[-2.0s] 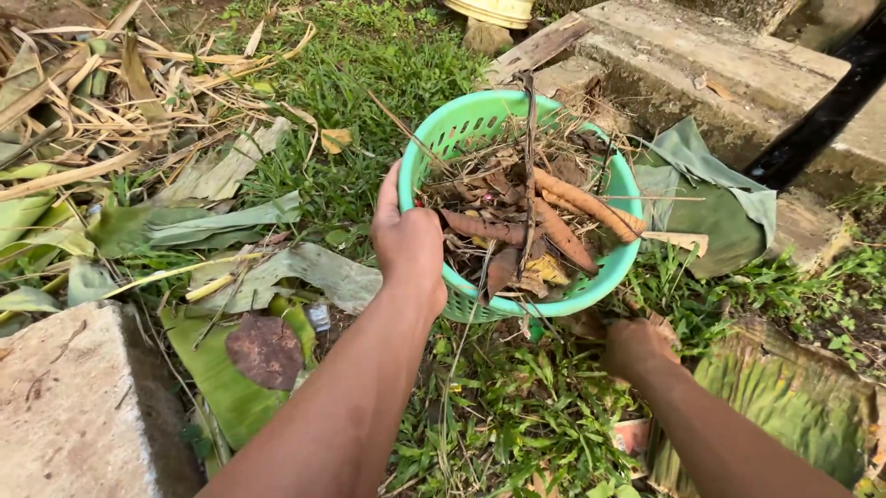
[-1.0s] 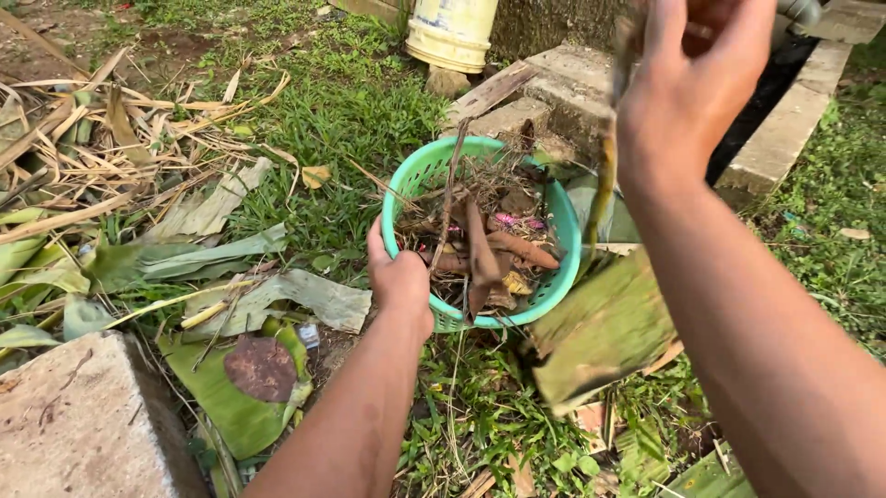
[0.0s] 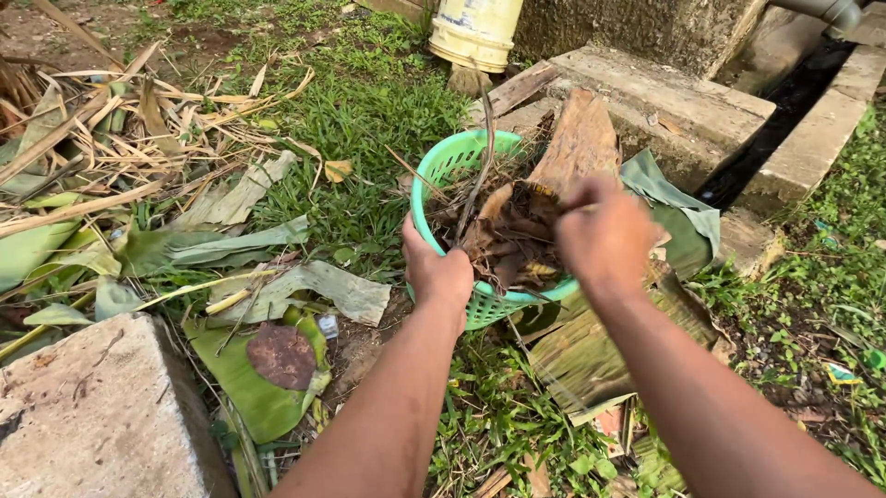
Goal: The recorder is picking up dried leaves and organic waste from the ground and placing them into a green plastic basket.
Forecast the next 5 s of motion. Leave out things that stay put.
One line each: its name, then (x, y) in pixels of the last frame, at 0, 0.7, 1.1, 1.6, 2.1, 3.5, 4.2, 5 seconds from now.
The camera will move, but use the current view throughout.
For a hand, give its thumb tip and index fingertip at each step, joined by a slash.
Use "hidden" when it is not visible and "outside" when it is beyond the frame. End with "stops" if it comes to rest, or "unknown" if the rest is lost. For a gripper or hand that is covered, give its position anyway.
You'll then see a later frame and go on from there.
green plastic basket: (501, 228) (506, 229) (510, 221) (519, 229) (528, 244) (497, 230) (558, 97) outside
dried banana leaf: (568, 173) (533, 122) (526, 194) (531, 198) (518, 231) (519, 192) (590, 48) outside
left hand: (455, 261)/(411, 214) (462, 248)/(416, 212) (473, 222)/(414, 216) (462, 263)/(428, 224) (460, 280)/(441, 255) (456, 276)/(406, 260) (523, 156)/(442, 155) outside
right hand: (581, 219)/(565, 199) (583, 123)/(581, 118) (491, 278)/(487, 264) (496, 240)/(472, 205) (460, 290)/(469, 293) (478, 252)/(474, 239) (554, 138)/(556, 128) outside

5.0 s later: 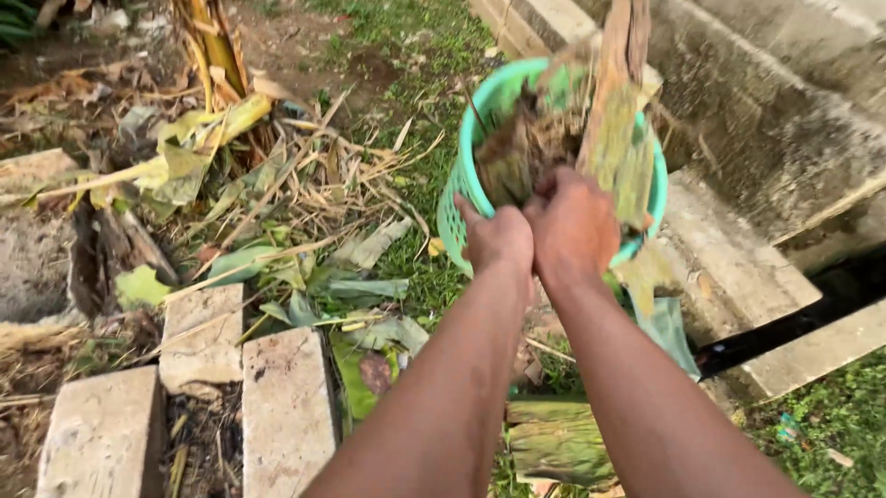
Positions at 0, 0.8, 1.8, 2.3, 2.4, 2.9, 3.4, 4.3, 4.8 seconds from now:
green plastic basket: (554, 169) (427, 92) (388, 16) (371, 26) (372, 29) (370, 31) (365, 40) (373, 57) (377, 58)
dried banana leaf: (581, 138) (445, 76) (402, 5) (383, 16) (382, 20) (377, 22) (371, 32) (379, 49) (384, 49)
left hand: (505, 219)/(449, 198) (401, 142)/(353, 143) (373, 46)/(328, 59) (359, 59)/(321, 73) (360, 60)/(322, 72) (357, 62)/(319, 71) (358, 68)/(322, 83) (366, 87)/(331, 98) (373, 93)/(335, 108)
right hand: (539, 205)/(546, 191) (422, 134)/(422, 107) (392, 37)/(386, 18) (378, 49)/(372, 31) (376, 52)/(371, 33) (373, 57)/(369, 41) (374, 69)/(367, 52) (381, 83)/(374, 69) (388, 85)/(380, 68)

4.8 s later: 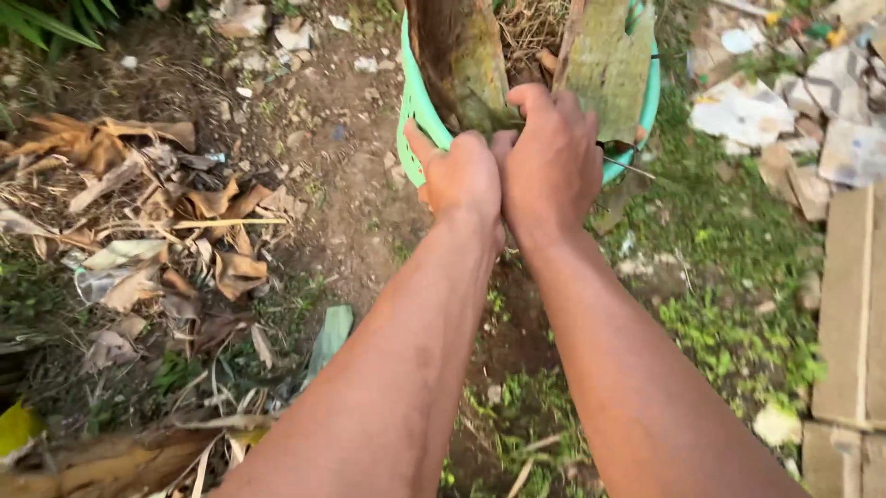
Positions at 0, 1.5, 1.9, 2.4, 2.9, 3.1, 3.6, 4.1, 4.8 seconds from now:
green plastic basket: (526, 72) (360, 85) (224, 113) (93, 135) (21, 161) (2, 160) outside outside outside
dried banana leaf: (554, 62) (376, 75) (238, 102) (97, 118) (18, 146) outside outside outside outside
bunch of dried brown leaves: (180, 214) (180, 214) (180, 214) (180, 214) (180, 214) (180, 214) (180, 214) (180, 214) (9, 273)
left hand: (471, 144)/(397, 122) (331, 184)/(267, 163) (220, 214)/(138, 208) (124, 236)/(22, 273) (76, 261)/outside (60, 264)/outside outside outside outside
right hand: (515, 140)/(518, 97) (368, 169)/(357, 126) (258, 192)/(240, 148) (157, 210)/(122, 169) (106, 226)/(59, 190) (92, 227)/(41, 192) outside (8, 120)/outside (54, 329)/outside

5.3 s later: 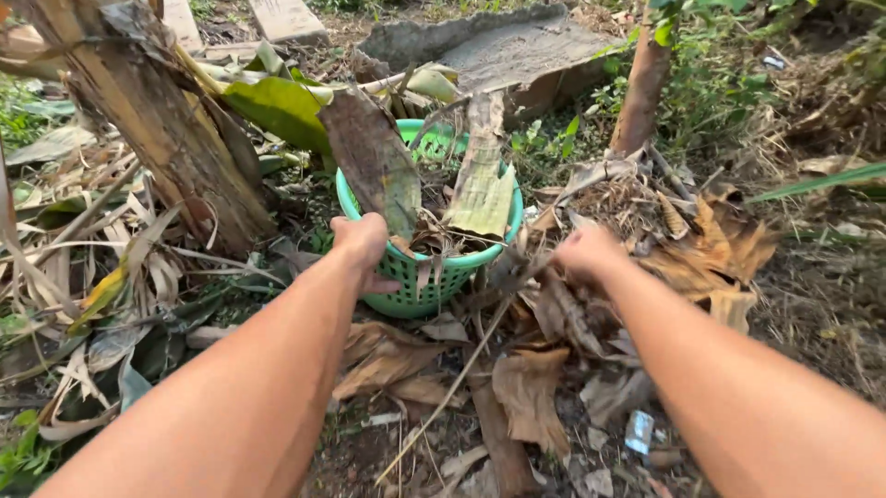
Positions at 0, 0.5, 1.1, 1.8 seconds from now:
green plastic basket: (429, 214) (491, 201) (482, 214) (461, 218)
dried banana leaf: (432, 173) (497, 167) (492, 180) (469, 182)
bunch of dried brown leaves: (574, 297) (608, 313) (607, 337) (597, 376)
left hand: (376, 222)/(358, 223) (445, 217)/(418, 207) (425, 223)/(409, 224) (405, 233)/(381, 225)
right hand: (554, 259)/(565, 259) (588, 160)/(600, 144) (560, 277)/(580, 242) (597, 379)/(602, 350)

